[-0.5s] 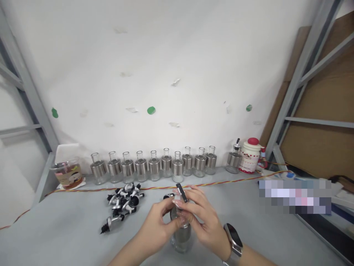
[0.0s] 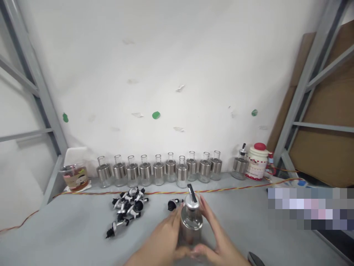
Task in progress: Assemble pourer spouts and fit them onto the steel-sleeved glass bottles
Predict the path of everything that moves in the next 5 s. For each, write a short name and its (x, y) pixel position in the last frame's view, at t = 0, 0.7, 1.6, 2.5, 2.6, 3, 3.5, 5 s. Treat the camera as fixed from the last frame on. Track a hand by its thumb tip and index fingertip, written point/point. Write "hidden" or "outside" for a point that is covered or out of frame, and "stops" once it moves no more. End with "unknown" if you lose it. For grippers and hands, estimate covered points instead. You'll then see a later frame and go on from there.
steel-sleeved glass bottle with pourer spout: (191, 224) (233, 169) stops
steel-sleeved glass bottle: (216, 167) (216, 167) (217, 168) (191, 226) (185, 230) (178, 238) (179, 236) (189, 237)
black and silver pourer spout: (174, 204) (174, 204) (170, 206) (163, 185) (162, 185) (179, 201) (175, 188) (183, 196)
left hand: (194, 254)/(191, 209) (185, 232)/(184, 202) (171, 213)/(171, 202) (160, 187)/(163, 185) (157, 185)/(161, 185) (174, 198)/(175, 187) (170, 191)/(173, 190) (180, 215)/(183, 195)
right hand: (195, 244)/(203, 199) (225, 168)/(230, 165) (215, 156)/(218, 153) (190, 207)/(189, 195) (183, 215)/(183, 200) (176, 221)/(174, 207) (176, 221)/(174, 208) (189, 221)/(184, 203)

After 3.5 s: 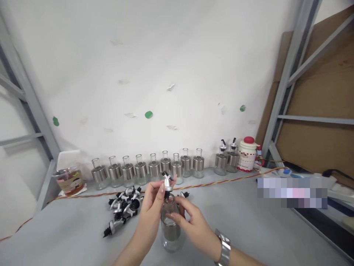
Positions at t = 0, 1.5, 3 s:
steel-sleeved glass bottle: (171, 226) (179, 226) (178, 224)
black and silver pourer spout: (167, 183) (175, 190) (176, 194)
left hand: (163, 187)/(166, 186) (174, 208)/(175, 190) (171, 204)/(177, 194)
right hand: (170, 214)/(168, 203) (182, 214)/(176, 197) (184, 210)/(176, 199)

